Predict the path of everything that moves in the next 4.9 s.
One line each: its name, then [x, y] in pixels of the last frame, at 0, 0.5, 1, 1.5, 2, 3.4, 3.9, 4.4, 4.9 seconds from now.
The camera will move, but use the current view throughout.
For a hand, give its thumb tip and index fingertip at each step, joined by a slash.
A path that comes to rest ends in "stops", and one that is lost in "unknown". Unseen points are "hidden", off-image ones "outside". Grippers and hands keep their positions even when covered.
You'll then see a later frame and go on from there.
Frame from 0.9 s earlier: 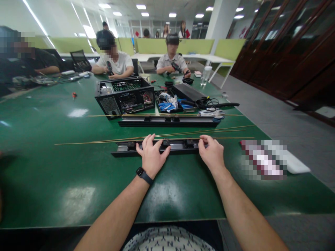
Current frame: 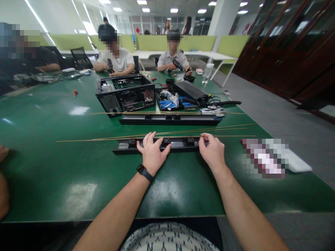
left hand: [168, 145]/[164, 140] [168, 145]/[164, 140] [168, 145]/[164, 140] [168, 145]/[164, 140] [168, 145]/[164, 140] [168, 146]/[164, 140] [167, 144]/[163, 142] [165, 141]/[160, 140] [157, 137]/[151, 136]

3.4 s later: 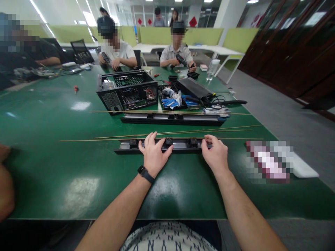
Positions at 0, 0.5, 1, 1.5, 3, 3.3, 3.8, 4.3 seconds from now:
left hand: [170, 146]/[166, 141] [169, 145]/[165, 143] [167, 142]/[163, 141] [159, 138]/[153, 136] [153, 142]/[153, 136] stops

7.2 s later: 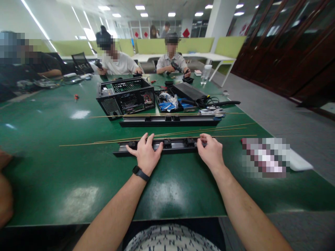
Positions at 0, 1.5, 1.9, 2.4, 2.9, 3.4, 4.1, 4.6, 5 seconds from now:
left hand: [160, 142]/[154, 135] [162, 144]/[160, 138] [163, 144]/[161, 139] [167, 147]/[165, 139] [168, 147]/[167, 137] stops

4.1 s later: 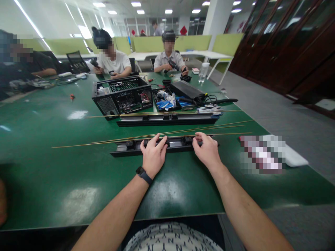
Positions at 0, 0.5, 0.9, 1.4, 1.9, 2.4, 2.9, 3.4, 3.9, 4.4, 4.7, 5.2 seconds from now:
long thin brass rod: [159, 137] [161, 137] [159, 137] [160, 137] [158, 137] [158, 137] [156, 137] [153, 138] [151, 138] [150, 138] [148, 138] [147, 138]

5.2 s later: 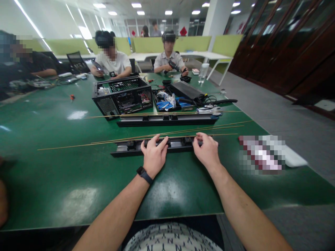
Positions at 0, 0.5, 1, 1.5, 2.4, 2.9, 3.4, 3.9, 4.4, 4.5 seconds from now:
long thin brass rod: [147, 139] [145, 139] [143, 139] [140, 140] [138, 140] [136, 141] [135, 141] [133, 141] stops

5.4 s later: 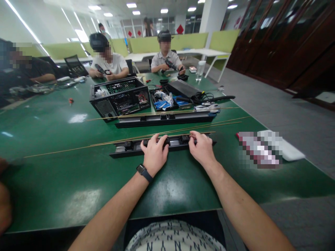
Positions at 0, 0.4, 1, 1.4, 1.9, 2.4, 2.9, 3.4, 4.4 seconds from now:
long thin brass rod: [130, 141] [130, 141] [130, 141] [131, 141] [132, 141] [133, 141] [135, 140] [138, 140] [140, 140]
right hand: [192, 138]/[189, 133] [191, 138]/[189, 133] [192, 138]/[190, 133] [192, 138]/[190, 132] [192, 138]/[190, 132] [195, 136]/[193, 132] stops

